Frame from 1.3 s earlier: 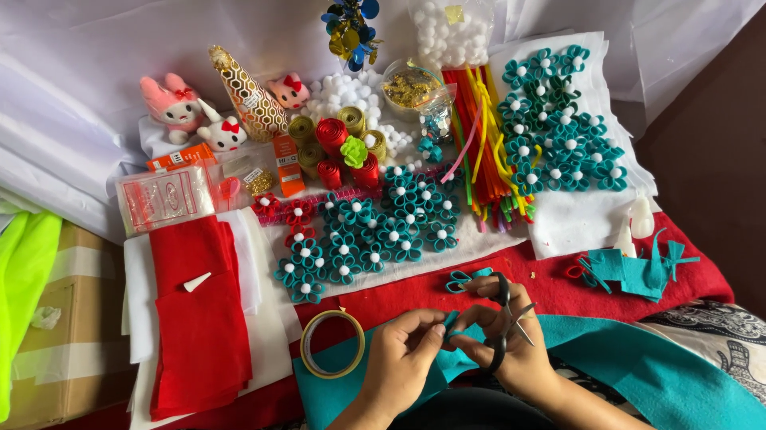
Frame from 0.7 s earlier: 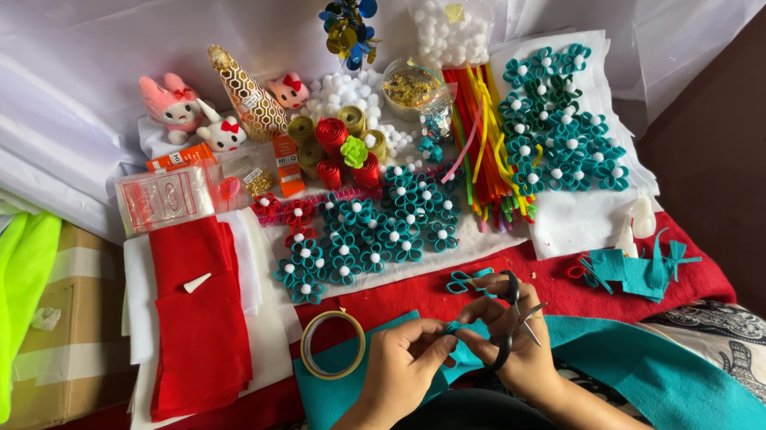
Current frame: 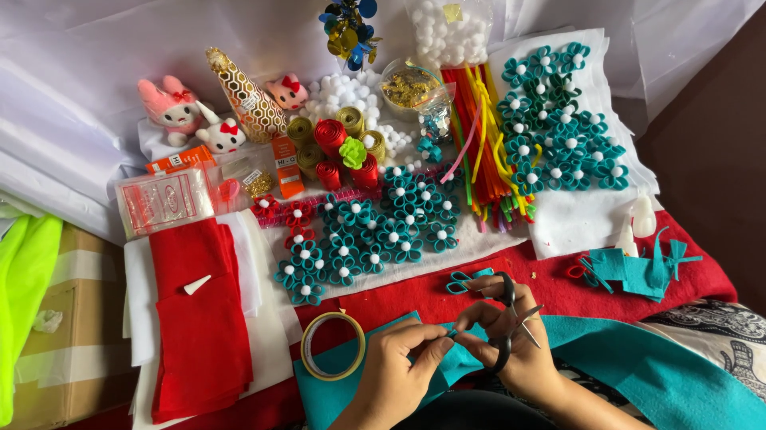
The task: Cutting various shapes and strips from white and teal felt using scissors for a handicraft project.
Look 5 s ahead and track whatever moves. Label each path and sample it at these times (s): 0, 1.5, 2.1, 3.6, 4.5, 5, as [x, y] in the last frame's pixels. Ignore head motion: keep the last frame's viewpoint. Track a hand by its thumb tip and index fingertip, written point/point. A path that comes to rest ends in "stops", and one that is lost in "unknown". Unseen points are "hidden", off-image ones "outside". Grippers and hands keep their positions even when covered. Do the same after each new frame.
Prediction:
black-handled scissors: [512, 320] [503, 329] stops
right hand: [461, 338]/[484, 298] [461, 342]/[472, 326] [464, 338]/[484, 320] [460, 342]/[477, 325] [458, 339]/[471, 328] [462, 334]/[474, 321]

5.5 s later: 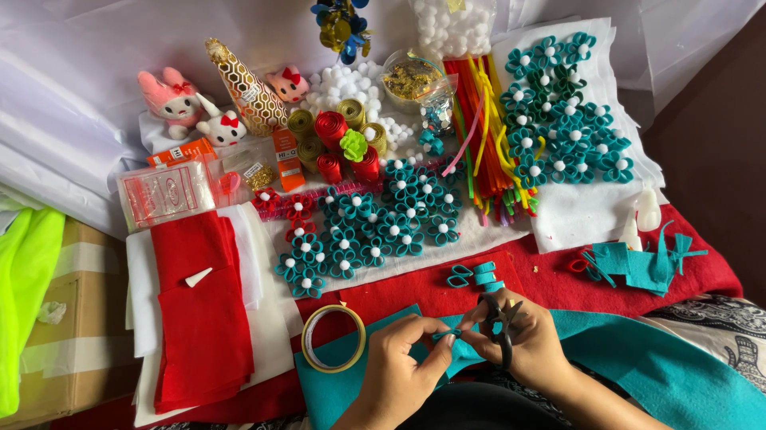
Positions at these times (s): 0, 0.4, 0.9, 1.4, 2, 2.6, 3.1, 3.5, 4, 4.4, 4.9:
black-handled scissors: [503, 325] [500, 324] [504, 321] [501, 321] [505, 312] [536, 251] [489, 247] [499, 271] [443, 313] stops
small teal felt loop: [454, 332] [452, 332] [453, 323] [455, 329] [447, 322] [496, 263] [486, 261] [479, 260] [471, 259] stops
left hand: [454, 338]/[447, 332] [454, 337]/[449, 331] [449, 329]/[443, 326] [460, 338]/[452, 326] [442, 327]/[440, 327] [407, 316]/[394, 293] [358, 316]/[364, 316] [359, 314]/[353, 336] [427, 363]/[412, 365] [411, 347]/[403, 338] [401, 341]/[395, 331]
right hand: [461, 338]/[474, 322] [458, 336]/[472, 323] [462, 333]/[477, 319] [463, 330]/[476, 316] [465, 324]/[480, 306] [507, 266]/[517, 258] [484, 261]/[498, 257] [476, 280]/[490, 269] [436, 327]/[458, 306] [438, 326]/[458, 305] [445, 329]/[453, 311]

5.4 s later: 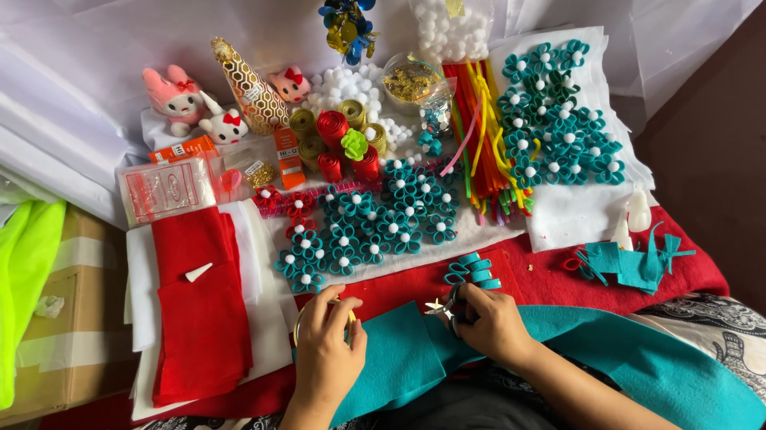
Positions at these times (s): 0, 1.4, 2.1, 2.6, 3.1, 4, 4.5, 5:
black-handled scissors: [448, 311] [447, 311] [741, 216] [710, 220] [701, 222] [692, 222] [691, 219] outside
narrow teal felt scrap: [670, 247] [670, 247] [670, 247] [670, 247] [668, 247] [669, 246] [664, 248] [722, 236]
left hand: [353, 321]/[357, 305] [387, 326]/[380, 326] stops
right hand: [443, 318]/[454, 302] [448, 314]/[452, 300] [689, 217]/[713, 211] [687, 239]/[706, 231] [677, 241]/[690, 235] [671, 242]/[678, 234] [672, 244]/[678, 233] [753, 236]/outside

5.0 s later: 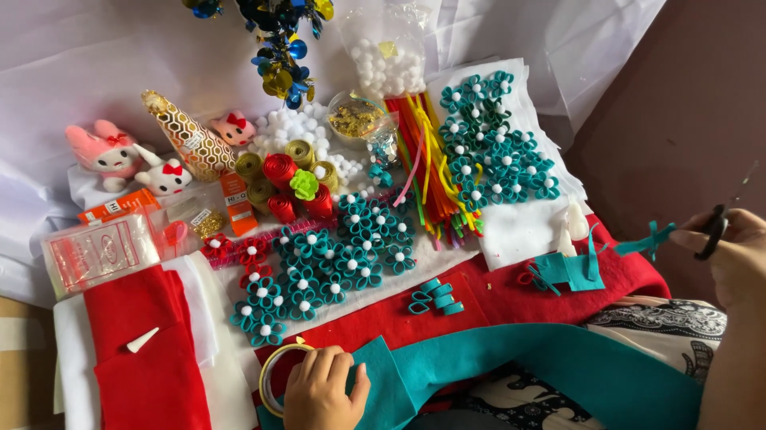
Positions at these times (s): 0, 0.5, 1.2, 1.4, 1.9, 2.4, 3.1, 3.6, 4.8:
black-handled scissors: [720, 219] [681, 219] [542, 282] [479, 292] [463, 324] [443, 351] [437, 357] [435, 357] [428, 374]
narrow teal felt scrap: [644, 244] [609, 260] stops
left hand: [360, 365]/[349, 366] [355, 361]/[350, 357] outside/[372, 413] outside/[363, 408] [376, 374]/[362, 342] [371, 373]/[368, 342] outside [390, 410]/[389, 414] [406, 424]/[408, 428]
right hand: [672, 234]/[696, 224] [649, 243]/[680, 242] [517, 298]/[507, 284] [464, 322]/[465, 304] [457, 350]/[449, 340] [432, 376]/[432, 362] [430, 394]/[434, 357] [427, 393]/[432, 355] [431, 411]/[428, 361]

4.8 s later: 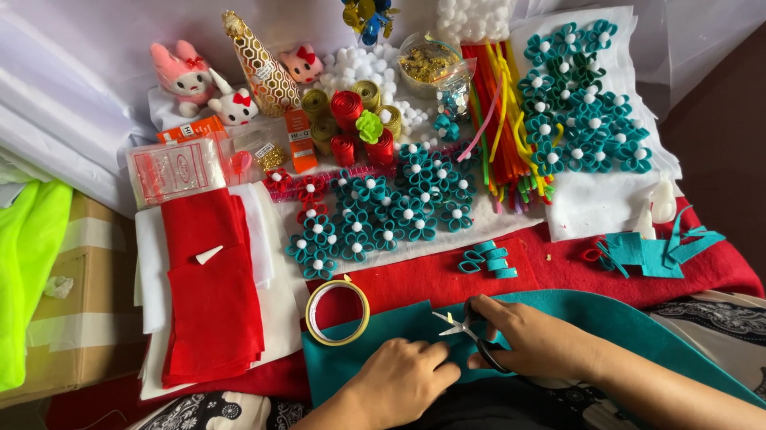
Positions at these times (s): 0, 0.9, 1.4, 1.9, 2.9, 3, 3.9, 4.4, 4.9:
black-handled scissors: [469, 332] [471, 352] [473, 361] [481, 330] [473, 315] [473, 315] [480, 313] stops
long teal felt sheet: [577, 309] [580, 314] [581, 317] [584, 318] [586, 331] stops
folded red felt: [212, 285] [212, 285] [212, 285] [212, 285] [212, 285] [215, 289] [251, 341] [304, 354] [304, 354]
small white cone cap: [208, 256] [208, 256] [208, 256] [208, 256] [208, 256] [212, 260] [253, 303] [346, 324] [346, 324]
white felt sheet: [152, 268] [152, 268] [152, 268] [152, 268] [152, 268] [152, 268] [152, 268] [152, 268] [200, 264]
left hand: [442, 373]/[443, 377] [437, 378]/[436, 379] [434, 381]/[429, 375] [433, 392]/[417, 381] [188, 252]/[162, 256] [221, 250]/[170, 249] [273, 313]/[275, 274] [307, 272]/[288, 271] [189, 244]/[188, 232]
right hand: [468, 366]/[471, 320] [475, 397]/[464, 343] [490, 367]/[465, 344] [475, 369]/[473, 334] [471, 350]/[471, 312] [471, 350]/[472, 314] [478, 345]/[478, 310] stops

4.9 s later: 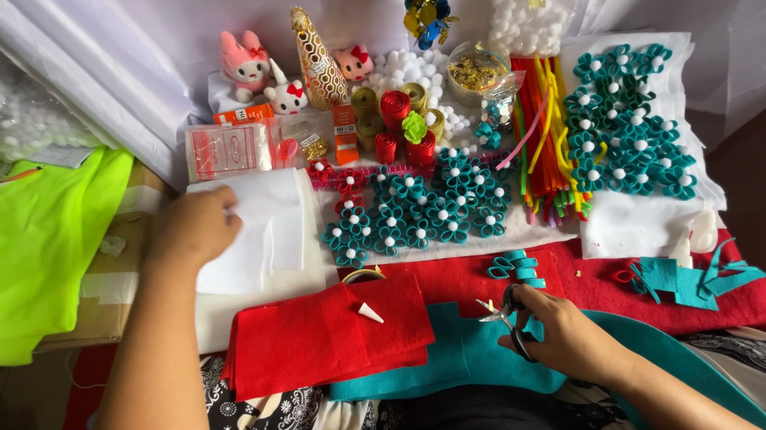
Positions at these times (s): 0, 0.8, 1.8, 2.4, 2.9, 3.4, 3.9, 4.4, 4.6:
black-handled scissors: [505, 317] [505, 313] [596, 261] [547, 284] [508, 313] [559, 305] [552, 294] [532, 307] [540, 302]
white felt sheet: [249, 233] [248, 216] [229, 294] [411, 329] [399, 327] hidden hidden [448, 308] [461, 295]
left hand: [231, 218]/[230, 208] [191, 185]/[207, 173] [155, 291]/[135, 141] [473, 419]/[495, 339] [313, 235]/[289, 235] [250, 241]/[263, 204] [256, 235]/[275, 206] [477, 276]/[488, 269] [477, 277]/[479, 279]
right hand: [501, 345]/[506, 310] [501, 344]/[505, 309] [570, 274]/[560, 264] [535, 314]/[505, 292] [502, 339]/[501, 302] [525, 330]/[537, 288] [523, 312]/[532, 276] [515, 321]/[522, 284] [521, 329]/[518, 281]

